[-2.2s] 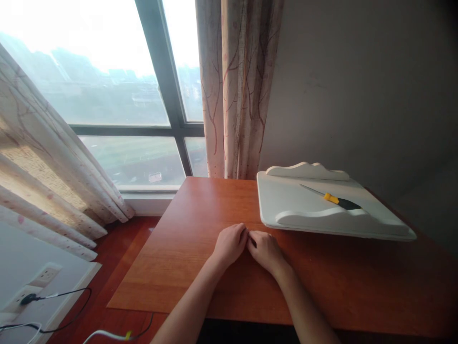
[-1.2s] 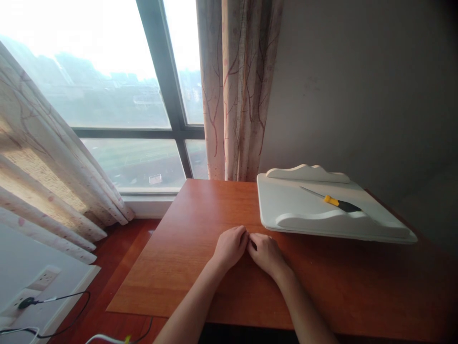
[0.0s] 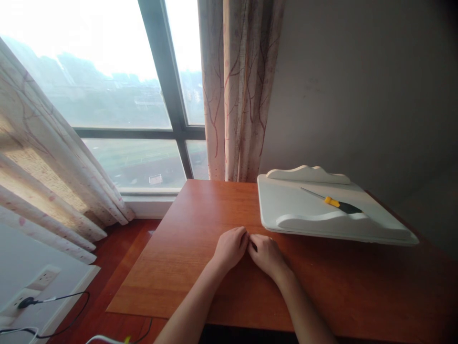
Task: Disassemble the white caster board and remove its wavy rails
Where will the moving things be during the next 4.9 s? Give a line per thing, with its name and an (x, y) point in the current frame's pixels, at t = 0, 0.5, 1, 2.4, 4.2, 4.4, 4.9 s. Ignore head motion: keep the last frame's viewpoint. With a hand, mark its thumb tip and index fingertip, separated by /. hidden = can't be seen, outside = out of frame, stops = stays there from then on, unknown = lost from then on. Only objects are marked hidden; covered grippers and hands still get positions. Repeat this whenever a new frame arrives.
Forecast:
white caster board with wavy rails: (327, 206) (327, 206) (327, 206) (327, 206) (313, 206) (302, 211) (276, 234)
left hand: (246, 234)/(244, 243) (246, 234)/(245, 243) (247, 234)/(244, 243) (247, 234)/(244, 243) (255, 208)/(255, 197) (244, 213)/(245, 202) (203, 238)/(207, 223)
right hand: (250, 241)/(250, 248) (250, 241)/(250, 249) (250, 241)/(249, 248) (250, 241)/(250, 250) (392, 220)/(376, 215) (384, 228)/(369, 222) (359, 254)/(341, 239)

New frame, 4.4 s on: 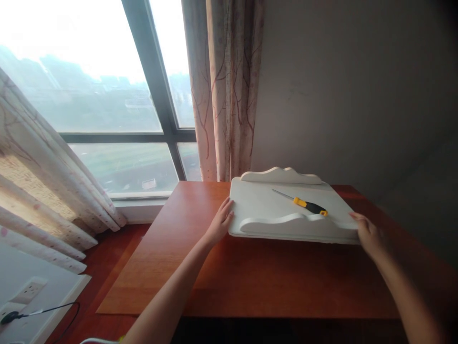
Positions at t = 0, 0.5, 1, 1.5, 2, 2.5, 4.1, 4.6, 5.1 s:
white caster board with wavy rails: (288, 207) (262, 229) (249, 233) (248, 233) (248, 233) (248, 233) (253, 222) (250, 226) (244, 221)
yellow and black screwdriver: (304, 204) (304, 204) (304, 204) (304, 204) (278, 224) (338, 239) (344, 263) hidden hidden
left hand: (233, 212)/(235, 201) (193, 236)/(197, 222) (174, 244)/(181, 229) (174, 244)/(180, 229) (174, 244)/(180, 229) (174, 244)/(180, 229) (181, 218)/(181, 218) (166, 214)/(167, 198) (180, 221)/(183, 207)
right hand: (362, 219)/(350, 215) (338, 243)/(323, 231) (323, 248)/(309, 236) (276, 231)/(273, 221) (281, 225)/(278, 223) (333, 240)/(336, 242) (325, 218)/(323, 215) (329, 217)/(319, 200) (311, 218)/(306, 198)

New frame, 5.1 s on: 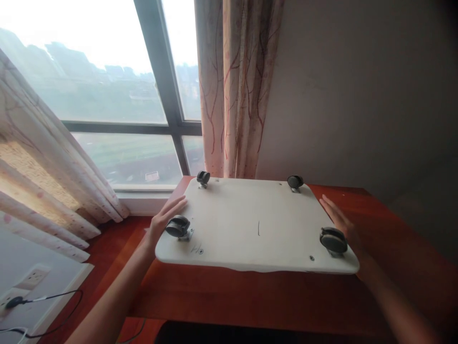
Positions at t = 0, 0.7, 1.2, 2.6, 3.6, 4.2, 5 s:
yellow and black screwdriver: hidden hidden (357, 248) (405, 250) (386, 242) (385, 240) (367, 245)
left hand: (184, 219)/(187, 203) (170, 219)/(169, 209) (184, 267)/(179, 261) (234, 290)/(236, 284) (255, 256)/(266, 265) (259, 278)/(260, 252) (253, 276)/(261, 254)
right hand: (325, 222)/(320, 200) (344, 243)/(335, 220) (362, 255)/(366, 244) (407, 229)/(406, 210) (386, 224)/(384, 206) (386, 221)/(385, 203) (365, 230)/(363, 207)

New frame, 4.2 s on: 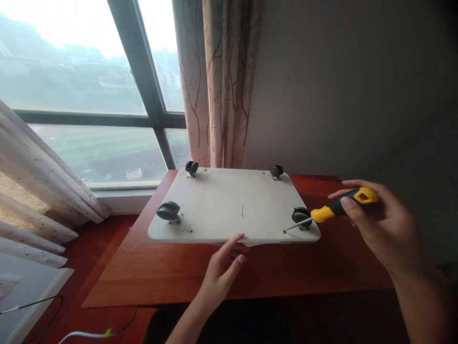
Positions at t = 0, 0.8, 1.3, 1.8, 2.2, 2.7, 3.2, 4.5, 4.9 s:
yellow and black screwdriver: (333, 209) (321, 211) (315, 207) (309, 202) (311, 204) (307, 206) (306, 212) (316, 209) (315, 207)
left hand: (242, 257)/(244, 236) (238, 257)/(244, 238) (238, 260)/(244, 237) (238, 260)/(244, 236) (239, 259)/(244, 237) (239, 258)/(244, 237) (239, 256)/(245, 237) (239, 257)/(244, 236) (265, 253)/(268, 233)
right hand: (341, 198)/(342, 184) (325, 206)/(325, 188) (311, 196)/(326, 177) (320, 193)/(319, 167) (321, 183)/(318, 183) (303, 190)/(289, 166) (300, 202)/(289, 188) (320, 207)/(303, 180) (321, 201)/(304, 181)

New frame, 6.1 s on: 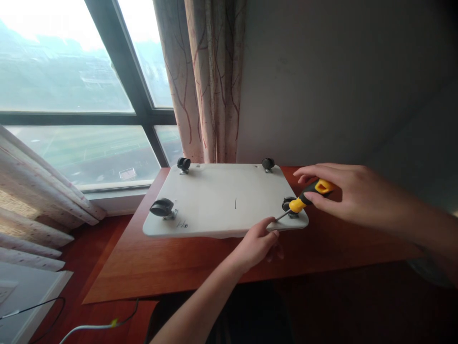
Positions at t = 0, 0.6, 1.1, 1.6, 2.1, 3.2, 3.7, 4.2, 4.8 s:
yellow and black screwdriver: (303, 200) (304, 197) (305, 197) (306, 196) (310, 198) (318, 198) (323, 195) (327, 192) (304, 200)
left hand: (281, 233)/(278, 219) (277, 229)/(277, 219) (275, 230)/(277, 219) (274, 230)/(277, 220) (275, 230)/(277, 220) (281, 224)/(277, 218) (279, 213)/(272, 220) (246, 261)/(242, 268) (236, 250)/(237, 252)
right hand: (310, 191)/(295, 178) (311, 187)/(296, 173) (310, 190)/(301, 175) (309, 190)/(302, 172) (314, 191)/(310, 176) (324, 197)/(318, 183) unknown

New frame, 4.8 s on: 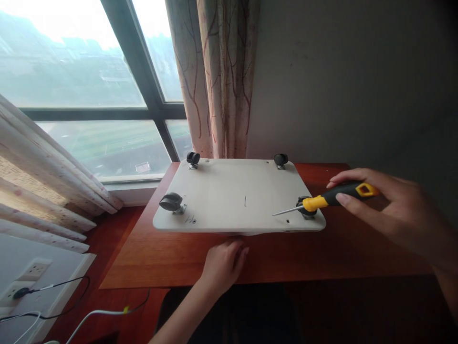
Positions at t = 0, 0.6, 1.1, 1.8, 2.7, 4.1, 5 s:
yellow and black screwdriver: (324, 201) (317, 200) (315, 198) (223, 196) (208, 193) (192, 185) (191, 183)
left hand: (245, 248)/(246, 250) (246, 230)/(249, 236) (246, 237)/(250, 240) (194, 226)/(193, 215) (198, 224)/(198, 213) (189, 216)/(191, 208) (195, 208)/(199, 204)
right hand: (339, 195)/(333, 185) (331, 196)/(326, 187) (330, 194)/(325, 186) (230, 190)/(230, 184) (208, 188)/(209, 182) (174, 172)/(180, 163) (167, 173)/(194, 168)

